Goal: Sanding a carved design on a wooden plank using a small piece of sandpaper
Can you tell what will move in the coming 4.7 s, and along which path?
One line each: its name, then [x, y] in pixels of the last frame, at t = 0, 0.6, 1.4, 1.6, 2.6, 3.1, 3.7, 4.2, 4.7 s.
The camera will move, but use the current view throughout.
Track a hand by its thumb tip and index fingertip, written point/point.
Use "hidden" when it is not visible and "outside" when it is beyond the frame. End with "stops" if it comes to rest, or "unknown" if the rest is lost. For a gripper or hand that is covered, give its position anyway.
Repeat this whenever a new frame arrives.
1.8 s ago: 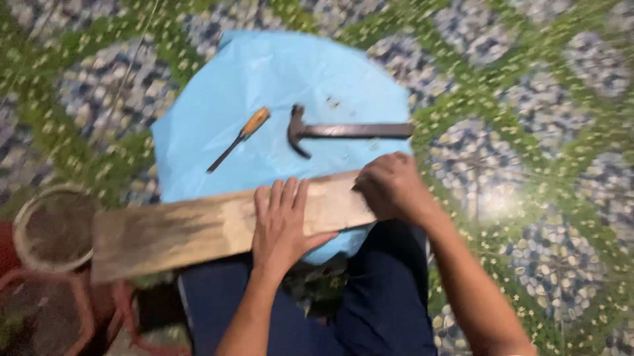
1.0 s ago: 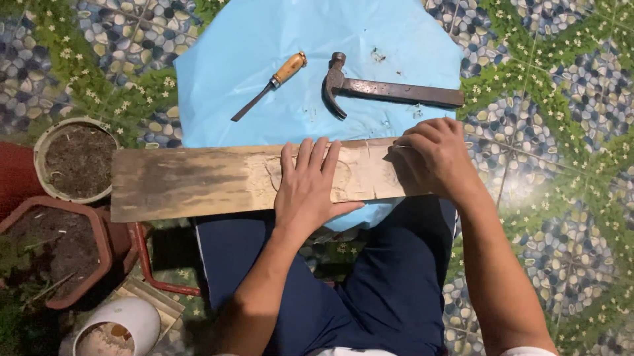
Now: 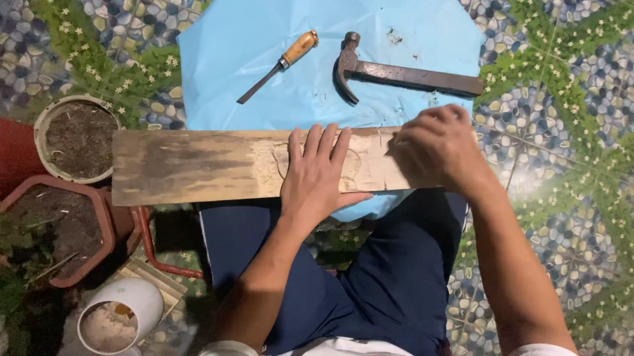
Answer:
small piece of sandpaper: [396, 143] [392, 141] [385, 141] [388, 139] [391, 143] [390, 150] [426, 136] [404, 142] [402, 146]
right hand: [403, 149]/[397, 141] [398, 148]/[391, 141] [391, 144]/[386, 137] [394, 143]/[388, 136] [398, 147]/[393, 140] [391, 155]/[387, 148] [438, 133]/[435, 130] [407, 146]/[402, 141] [408, 150]/[400, 141]

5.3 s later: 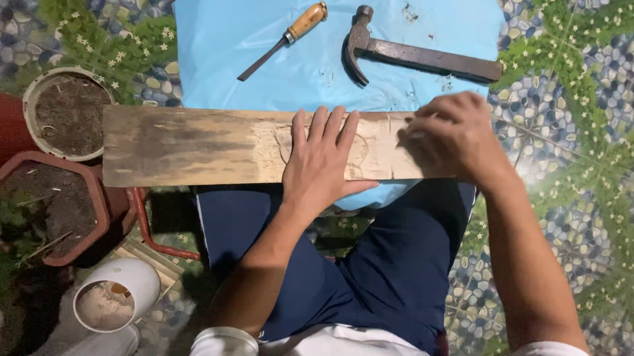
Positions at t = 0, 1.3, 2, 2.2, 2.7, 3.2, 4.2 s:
small piece of sandpaper: [409, 128] [421, 120] [413, 130] [414, 127] [417, 124] [417, 127] [428, 116]
right hand: [421, 134]/[411, 126] [432, 121]/[426, 113] [418, 131]/[414, 122] [429, 123]/[419, 121] [431, 121]/[423, 115] [427, 116]/[420, 119] [434, 121]/[430, 115]

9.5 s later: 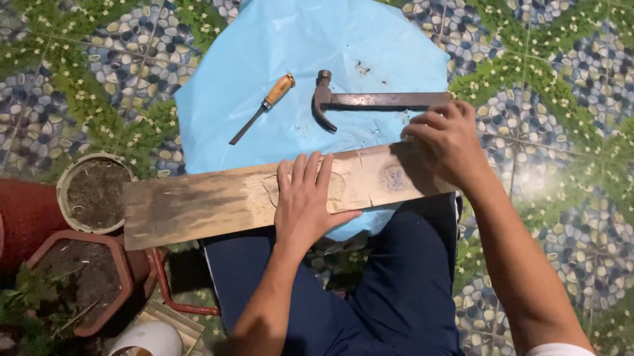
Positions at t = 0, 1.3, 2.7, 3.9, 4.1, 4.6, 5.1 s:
small piece of sandpaper: [408, 140] [402, 146] [391, 156] [397, 165] [410, 151] [409, 155] [413, 150]
right hand: [407, 142]/[398, 139] [406, 147]/[399, 142] [402, 156]/[394, 147] [409, 156]/[402, 151] [419, 150]/[409, 144] [413, 153]/[409, 146] [416, 154]/[414, 149]

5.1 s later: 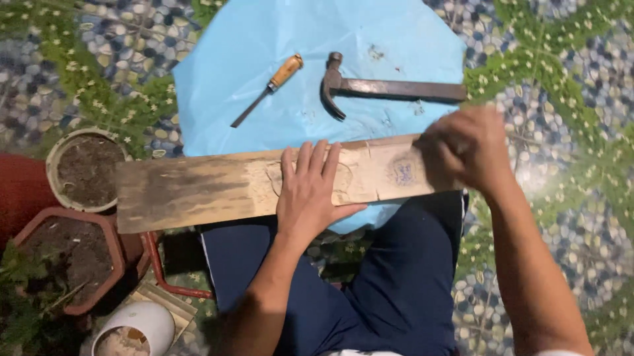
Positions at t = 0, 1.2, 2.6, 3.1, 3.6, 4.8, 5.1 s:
small piece of sandpaper: [425, 141] [425, 138] [415, 137] [405, 140] [409, 134] [406, 140] [406, 139]
right hand: [428, 146]/[426, 141] [431, 132]/[429, 131] [417, 135]/[410, 131] [407, 143]/[399, 135] [410, 132]/[403, 133] [408, 142]/[405, 138] [407, 140]/[402, 137]

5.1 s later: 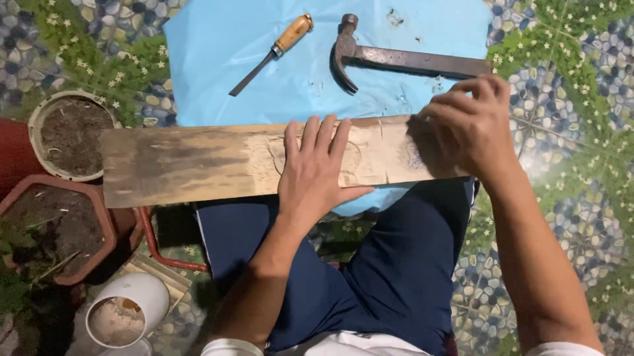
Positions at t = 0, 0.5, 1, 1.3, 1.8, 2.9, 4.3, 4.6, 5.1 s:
small piece of sandpaper: [423, 119] [429, 115] [432, 111] [429, 112] [415, 119] [413, 118] [408, 123] [409, 120] [406, 129]

